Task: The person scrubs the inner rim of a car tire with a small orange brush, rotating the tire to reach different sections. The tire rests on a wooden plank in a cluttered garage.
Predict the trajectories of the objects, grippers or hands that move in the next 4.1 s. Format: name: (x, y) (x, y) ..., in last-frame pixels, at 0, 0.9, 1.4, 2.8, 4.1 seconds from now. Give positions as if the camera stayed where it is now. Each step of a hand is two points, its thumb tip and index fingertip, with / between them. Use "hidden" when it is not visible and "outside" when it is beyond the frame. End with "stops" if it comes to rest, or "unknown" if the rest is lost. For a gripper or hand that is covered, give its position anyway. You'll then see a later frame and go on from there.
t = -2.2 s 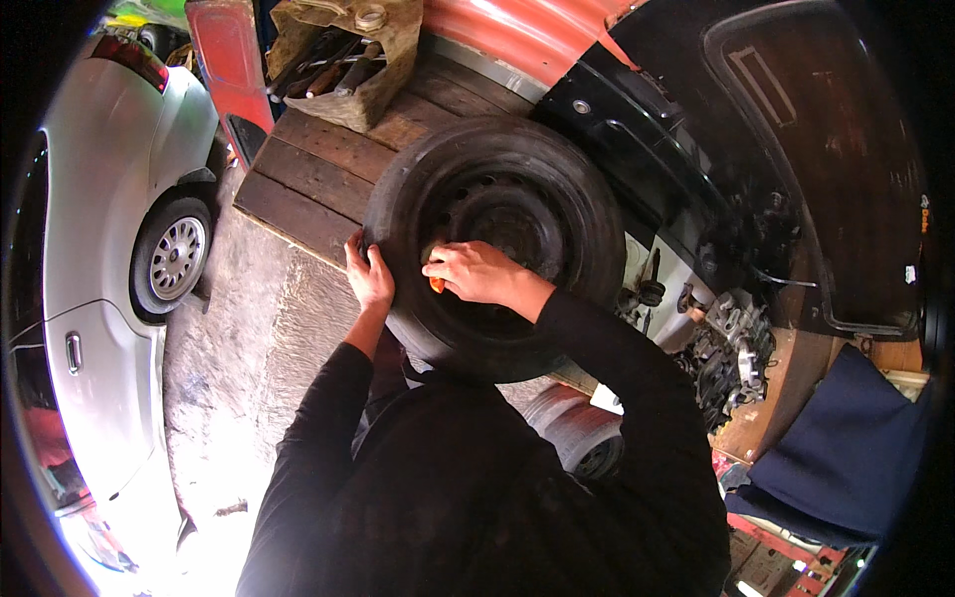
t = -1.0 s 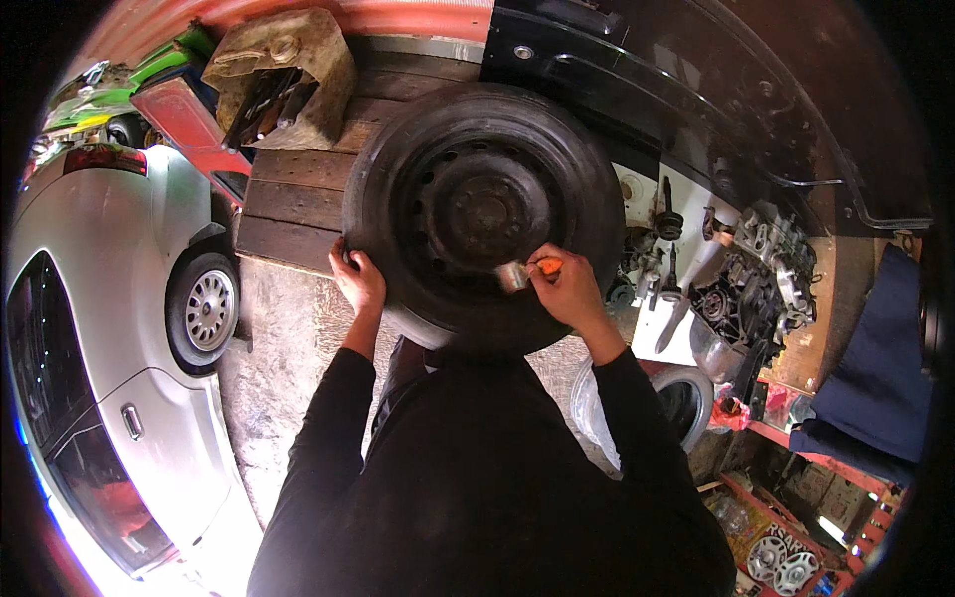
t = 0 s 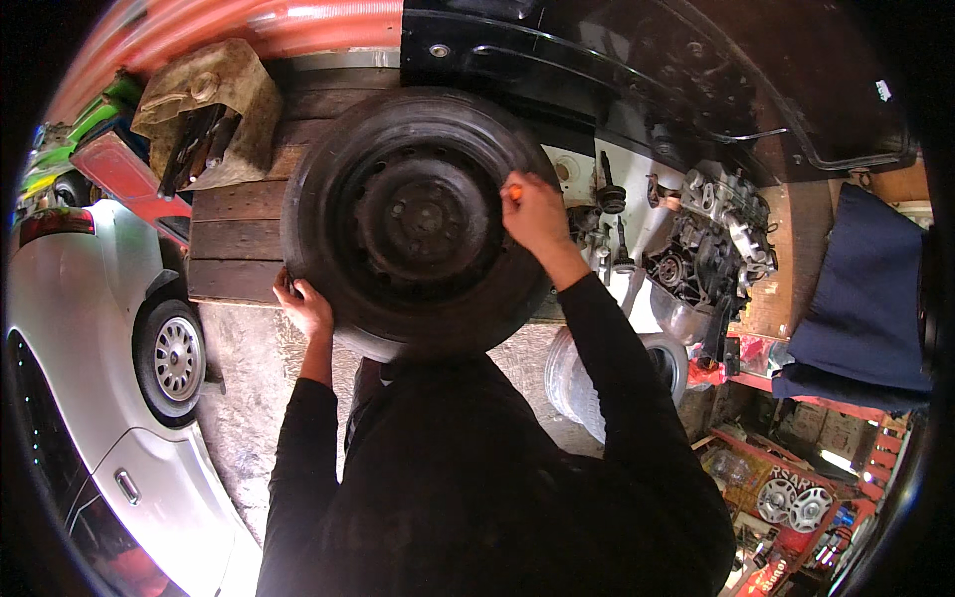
small orange-handled brush: (512, 194) (504, 238) (553, 210) (519, 232) (442, 247)
right hand: (505, 190)/(511, 188) (494, 230)/(506, 232) (551, 202)/(557, 203) (518, 230)/(527, 226) (438, 248)/(445, 241)

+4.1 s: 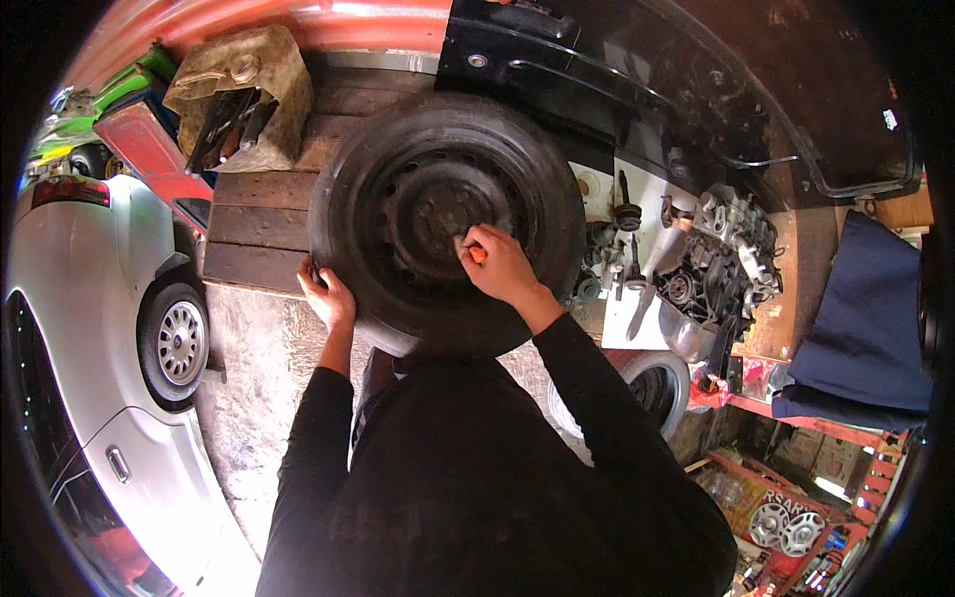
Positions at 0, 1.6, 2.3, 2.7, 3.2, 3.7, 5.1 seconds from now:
small orange-handled brush: (469, 249) (460, 238) (470, 188) (477, 161) (427, 170) (379, 249) (405, 275)
right hand: (464, 249)/(471, 243) (462, 242)/(461, 238) (463, 204)/(460, 193) (475, 168)/(473, 157) (423, 172)/(414, 167) (387, 258)/(376, 256) (401, 289)/(396, 291)

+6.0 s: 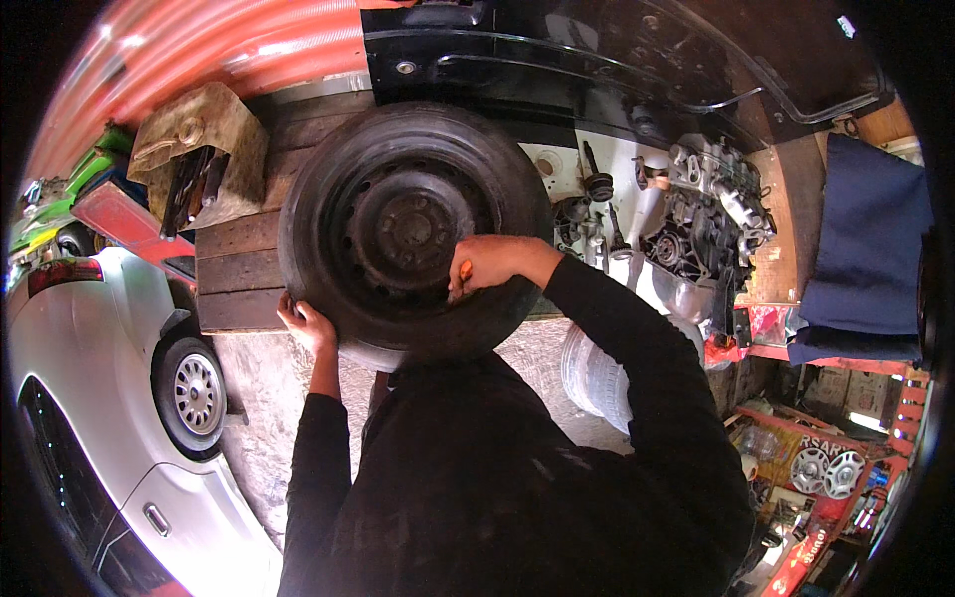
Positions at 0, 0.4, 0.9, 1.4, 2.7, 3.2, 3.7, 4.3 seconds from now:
small orange-handled brush: (461, 278) (478, 183) (512, 210) (485, 246) (422, 149) (422, 227) (557, 259) (587, 248)
left hand: (297, 302)/(285, 292) (297, 302)/(285, 292) (297, 302)/(285, 292) (299, 300)/(288, 292) (303, 305)/(290, 294) (294, 296)/(278, 285) (527, 185)/(534, 153) (531, 193)/(543, 160)
right hand: (469, 288)/(458, 285) (474, 192)/(467, 190) (501, 214)/(503, 215) (483, 244)/(487, 243) (419, 160)/(414, 156) (423, 225)/(419, 224) (562, 261)/(556, 256) (594, 250)/(590, 246)

